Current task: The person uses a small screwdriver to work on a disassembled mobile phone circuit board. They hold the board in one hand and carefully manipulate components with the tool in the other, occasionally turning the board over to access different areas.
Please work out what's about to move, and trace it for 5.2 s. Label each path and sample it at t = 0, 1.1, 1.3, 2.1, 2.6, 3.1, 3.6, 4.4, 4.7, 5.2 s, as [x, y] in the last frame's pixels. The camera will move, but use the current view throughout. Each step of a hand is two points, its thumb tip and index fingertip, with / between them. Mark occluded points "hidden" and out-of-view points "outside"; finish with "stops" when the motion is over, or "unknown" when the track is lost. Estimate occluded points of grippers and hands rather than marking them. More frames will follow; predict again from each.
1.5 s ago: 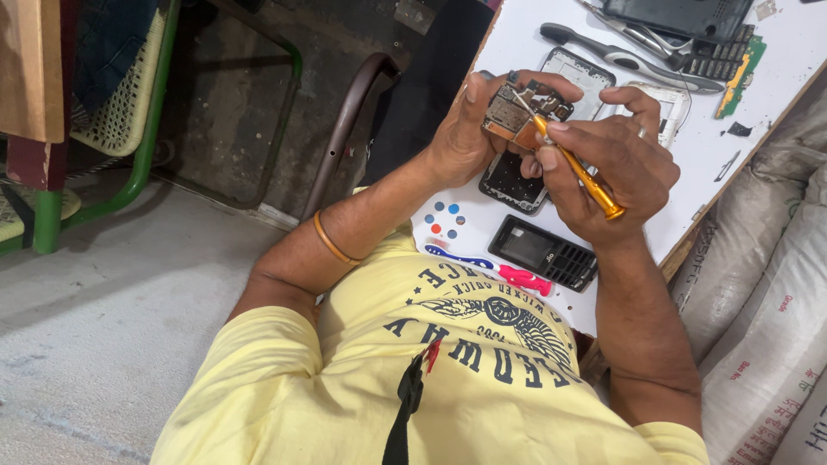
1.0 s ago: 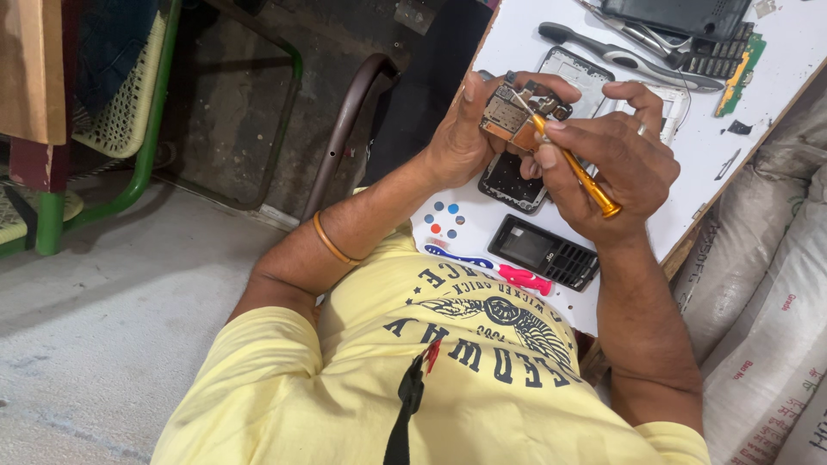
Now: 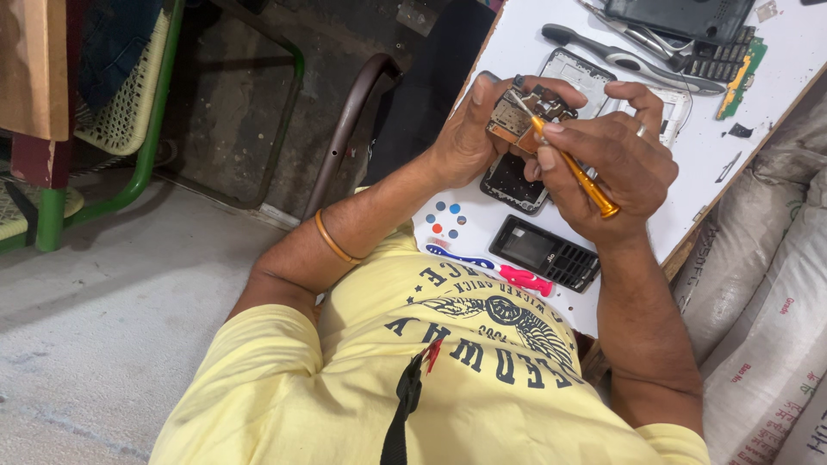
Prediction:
phone circuit board with copper foil: [530, 116] [529, 123] [529, 110] [515, 76] [516, 76] [516, 74] [518, 72] [524, 80] [521, 84] [533, 98]
small orange screwdriver: [566, 156] [589, 158] [631, 141] [629, 139] [611, 132] [618, 140] [609, 136] [635, 123] [634, 127] [615, 135]
left hand: [475, 85]/[574, 102] [473, 88]/[574, 106] [469, 78]/[574, 88] [452, 45]/[553, 43] [455, 47]/[557, 51] [456, 50]/[556, 62] [456, 58]/[554, 58] [471, 66]/[560, 57] [463, 57]/[565, 61] [478, 76]/[571, 70]
right hand: [545, 143]/[549, 135] [569, 142]/[574, 131] [616, 126]/[627, 108] [605, 123]/[620, 101] [591, 122]/[604, 100] [593, 124]/[598, 105] [584, 114]/[592, 103] [603, 112]/[610, 100] [604, 115]/[612, 93] [587, 119]/[595, 102]

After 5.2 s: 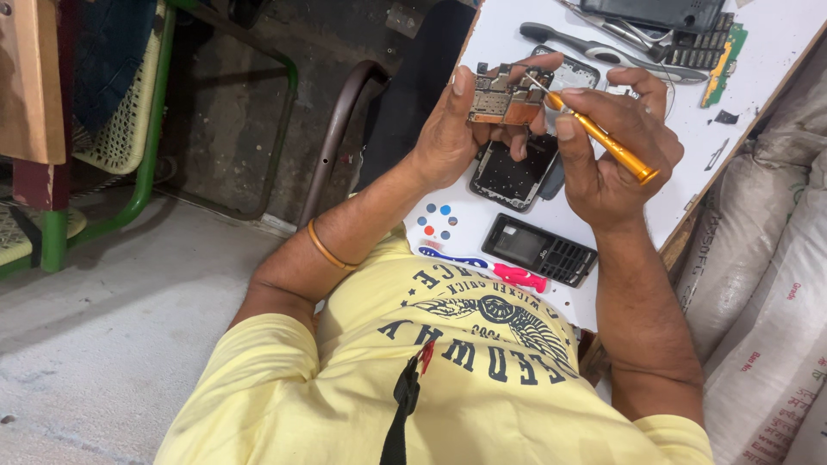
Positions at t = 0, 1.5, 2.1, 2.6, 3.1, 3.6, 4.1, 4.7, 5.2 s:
phone circuit board with copper foil: [508, 96] [505, 90] [499, 86] [476, 73] [471, 69] [494, 83] stops
small orange screwdriver: [591, 128] [561, 144] [592, 172] [585, 172] [578, 172] [571, 173] [556, 169] [565, 165] [565, 163]
left hand: [450, 78]/[546, 65] [445, 72]/[540, 66] [437, 87]/[530, 53] [405, 43]/[528, 35] [404, 41]/[519, 44] [431, 62]/[533, 55] [437, 81]/[537, 55] [436, 75]/[534, 41] [436, 81]/[528, 48]
right hand: [561, 114]/[568, 97] [528, 130]/[541, 110] [562, 151]/[565, 140] [658, 257]/[654, 247] [628, 425]/[627, 418] [543, 146]/[548, 132] [532, 143]/[532, 135] [541, 142]/[544, 134] [539, 139]/[541, 128]

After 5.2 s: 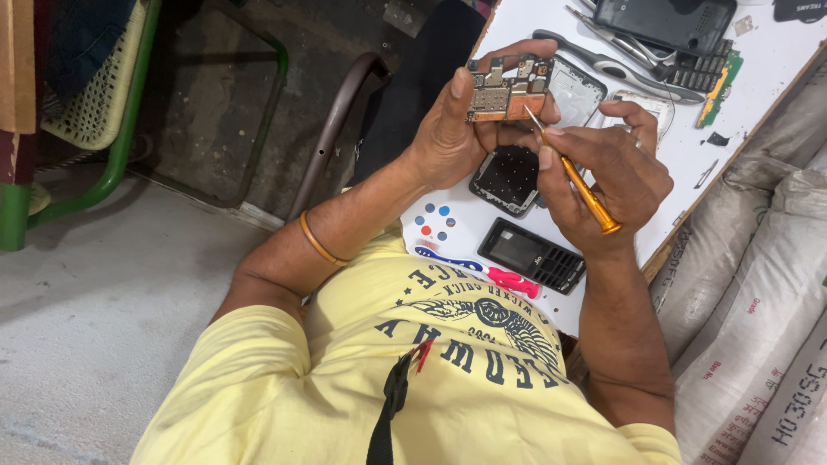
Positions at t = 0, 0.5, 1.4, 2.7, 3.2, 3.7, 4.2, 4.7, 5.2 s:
phone circuit board with copper foil: [509, 89] [508, 87] [498, 79] [504, 83] [512, 80] [527, 106] [535, 107] stops
small orange screwdriver: [572, 172] [566, 177] [545, 193] [600, 173] [577, 176] [555, 167] [562, 172] [561, 182] [568, 177]
left hand: [452, 78]/[542, 55] [451, 80]/[541, 54] [433, 61]/[531, 42] [441, 52]/[542, 51] [453, 58]/[541, 39] [481, 106]/[553, 69] [480, 91]/[561, 66] [481, 91]/[562, 70] [479, 88]/[564, 76]
right hand: [548, 147]/[552, 136] [541, 145]/[545, 140] [517, 162]/[520, 160] [572, 141]/[578, 130] [553, 149]/[559, 142] [524, 147]/[545, 137] [534, 148]/[556, 141] [540, 160]/[551, 153] [546, 155]/[557, 145]

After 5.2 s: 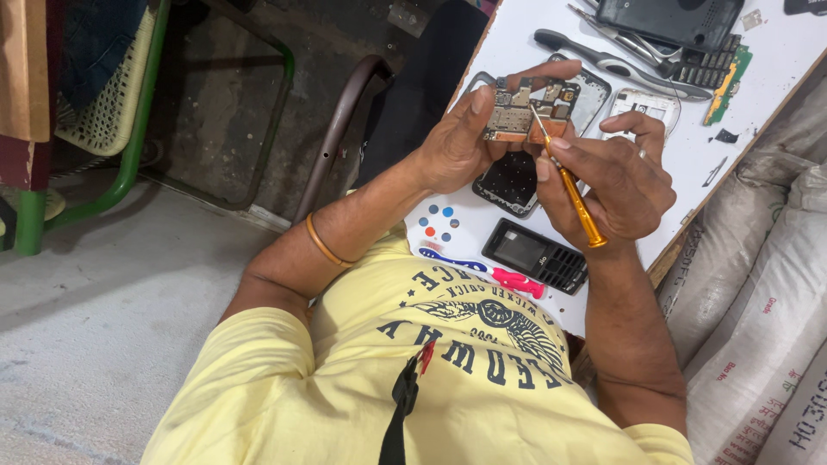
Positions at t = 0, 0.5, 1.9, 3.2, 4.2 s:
phone circuit board with copper foil: [531, 111] [518, 138] [562, 109] [541, 159] [498, 96]
small orange screwdriver: [566, 177] [582, 203] [636, 128] [604, 165] [574, 165]
left hand: [475, 90]/[561, 76] [489, 151]/[545, 102] [542, 152]/[539, 72] [519, 190]/[533, 147] [465, 110]/[514, 47]
right hand: [544, 156]/[555, 146] [551, 182]/[560, 170] [610, 112]/[633, 96] [578, 143]/[595, 125] [560, 159]/[569, 134]

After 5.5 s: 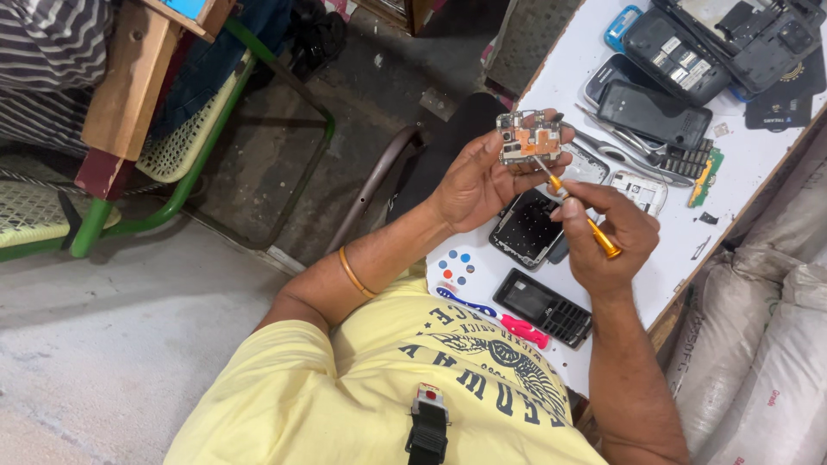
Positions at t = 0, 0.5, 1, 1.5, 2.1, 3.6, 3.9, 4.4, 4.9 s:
phone circuit board with copper foil: [529, 137] [524, 136] [528, 137] [533, 143] [536, 151] [540, 151] [570, 172] [528, 261] [550, 241]
small orange screwdriver: [578, 209] [572, 212] [574, 212] [556, 220] [559, 219] [630, 199] [634, 196] [567, 261] [603, 221]
left hand: [490, 133]/[547, 117] [487, 130]/[544, 109] [492, 132]/[546, 114] [491, 138]/[553, 122] [495, 149]/[556, 132] [502, 132]/[557, 135] [532, 160]/[545, 182] [511, 250]/[510, 259] [526, 207]/[541, 220]
right hand: [572, 198]/[571, 182] [566, 202]/[564, 186] [569, 202]/[568, 185] [547, 215]/[553, 199] [549, 212]/[551, 197] [628, 195]/[628, 176] [630, 185]/[632, 168] [554, 246]/[559, 236] [587, 212]/[586, 205]

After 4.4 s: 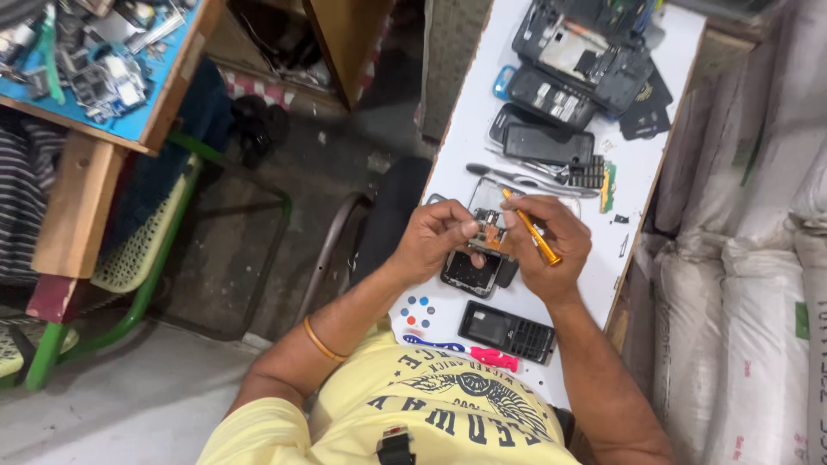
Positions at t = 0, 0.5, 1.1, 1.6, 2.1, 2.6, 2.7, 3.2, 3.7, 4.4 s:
phone circuit board with copper foil: [490, 232] [505, 208] [513, 126] [522, 137] [521, 143] [523, 140] [521, 140] [532, 160] [560, 160] [564, 166]
small orange screwdriver: [527, 225] [554, 175] [575, 203] [564, 218] [555, 223] [573, 219] [577, 222] [579, 205] [612, 195] [621, 186]
left hand: [472, 224]/[474, 232] [474, 178]/[492, 187] [471, 112]/[482, 124] [482, 120]/[488, 135] [482, 122]/[489, 138] [484, 123]/[491, 137] [482, 124]/[489, 136] [524, 186]/[513, 142] [548, 206]/[539, 150] [540, 195]/[535, 152]
right hand: [511, 211]/[513, 200] [534, 170]/[534, 161] [561, 185]/[565, 173] [547, 205]/[551, 193] [543, 206]/[548, 199] [561, 200]/[565, 194] [566, 200]/[569, 195] [568, 194]/[564, 178] [603, 168]/[593, 170] [617, 158]/[603, 162]

